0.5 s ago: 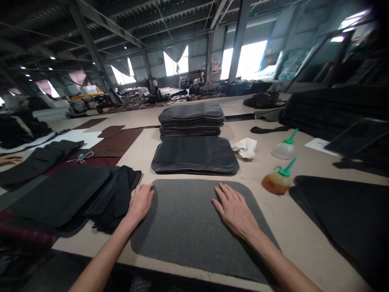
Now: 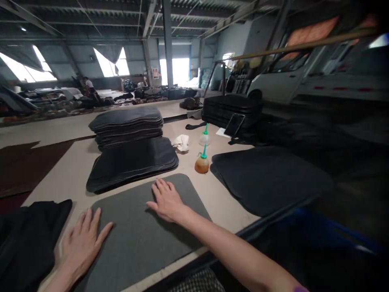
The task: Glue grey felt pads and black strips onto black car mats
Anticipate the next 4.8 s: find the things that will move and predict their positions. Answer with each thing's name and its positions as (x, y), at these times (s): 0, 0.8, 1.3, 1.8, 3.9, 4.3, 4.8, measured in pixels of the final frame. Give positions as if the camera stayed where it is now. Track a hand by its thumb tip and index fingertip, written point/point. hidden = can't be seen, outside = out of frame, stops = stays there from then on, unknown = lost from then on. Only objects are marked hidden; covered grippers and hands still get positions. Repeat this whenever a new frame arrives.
amber glue bottle with green nozzle: (202, 165) (202, 165) (200, 164) (194, 171) (108, 233) (110, 215) (117, 191)
left hand: (103, 231)/(101, 214) (104, 236)/(109, 217) unknown
right hand: (146, 203)/(151, 186) (173, 192)/(181, 179) (199, 169)/(206, 158) (195, 173)/(192, 163) (77, 262)/(86, 233) (87, 235)/(91, 212) (99, 203)/(107, 187)

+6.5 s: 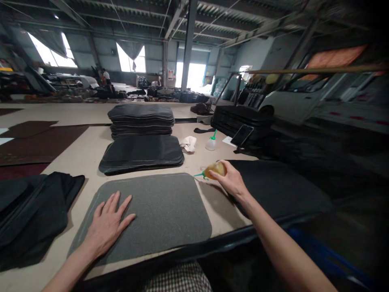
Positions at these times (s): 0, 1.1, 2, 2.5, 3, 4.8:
amber glue bottle with green nozzle: (215, 170) (122, 223) (229, 214) (243, 203) (217, 182) hidden
left hand: (131, 216)/(130, 198) (99, 223)/(105, 216) (101, 224)/(105, 214) (100, 223)/(103, 212) (129, 220)/(134, 204) (86, 222)/(89, 207)
right hand: (211, 171)/(216, 164) (96, 245)/(103, 220) (230, 221)/(225, 203) (245, 201)/(242, 191) (217, 182)/(221, 175) unknown

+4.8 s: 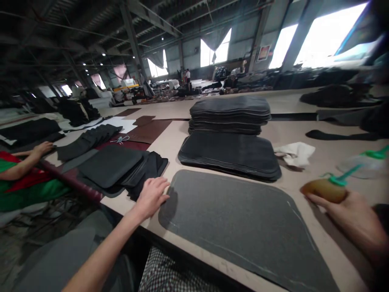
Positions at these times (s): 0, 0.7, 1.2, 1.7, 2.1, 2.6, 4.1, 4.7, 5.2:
black fabric strip: hidden (173, 195) (265, 255) (262, 232) (262, 229) (262, 226) (257, 223) stops
black fabric strip: hidden hidden (167, 196) (167, 196) (167, 196) (167, 196) (159, 203) (161, 208) (155, 185)
left hand: (170, 197)/(172, 187) (175, 226)/(184, 217) (237, 196)/(232, 202) (249, 184)/(243, 185) (253, 182)/(244, 181) (251, 183)/(248, 181) (165, 253)/(172, 242) (158, 204)/(168, 190) (147, 182)/(146, 183)

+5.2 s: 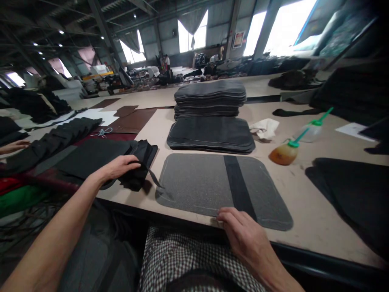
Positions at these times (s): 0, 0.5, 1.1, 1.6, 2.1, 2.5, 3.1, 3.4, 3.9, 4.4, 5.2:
black fabric strip: (148, 170) (92, 164) (194, 206) (190, 201) (188, 179) (188, 179) (185, 179) (185, 178) (196, 175) stops
black mat sheet with faint lettering: (356, 203) (356, 203) (356, 203) (356, 203) (356, 203) (356, 203) (356, 203) (356, 203) (356, 203) (356, 203) outside
left hand: (140, 167)/(139, 169) (91, 153)/(90, 156) (188, 186)/(187, 182) (181, 166)/(178, 172) (192, 153)/(189, 154) (191, 154)/(188, 154) (191, 155)/(190, 155) (188, 157)/(191, 155) (187, 160)/(185, 157) unknown
right hand: (227, 222)/(219, 223) (219, 219)/(209, 221) (198, 216)/(194, 219) (206, 221)/(200, 214) (192, 191)/(193, 191) (190, 192)/(192, 192) (186, 197)/(186, 197) (187, 202)/(185, 201) (188, 212)/(191, 209) (361, 215)/(377, 203) (385, 242)/(343, 220)

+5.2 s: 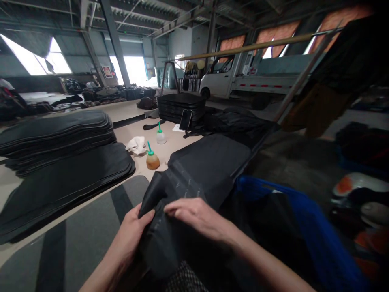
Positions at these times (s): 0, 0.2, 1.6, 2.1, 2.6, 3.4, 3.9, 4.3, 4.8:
black mat sheet with faint lettering: (182, 199) (182, 201) (83, 264) (88, 259) (90, 257) (115, 235) (104, 242) (95, 249) (83, 258)
right hand: (179, 208)/(169, 205) (209, 169)/(210, 167) (150, 200)/(156, 199) (154, 200)/(160, 201) (152, 202)/(159, 203) (153, 205)/(162, 200) (152, 204)/(159, 197) (152, 203)/(145, 199) (153, 195)/(146, 198)

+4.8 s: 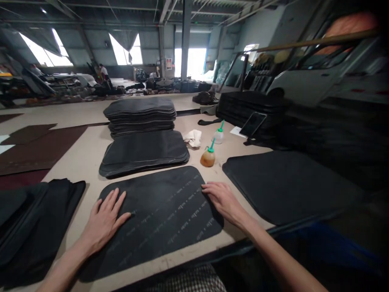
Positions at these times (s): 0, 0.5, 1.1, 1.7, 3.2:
left hand: (124, 213)/(124, 194) (144, 197)/(138, 181) (135, 196)/(126, 182) (132, 205)/(125, 187) (95, 211)/(102, 217)
right hand: (209, 193)/(201, 192) (188, 178)/(188, 171) (189, 177)/(191, 170) (177, 197)/(179, 178) (199, 184)/(198, 190)

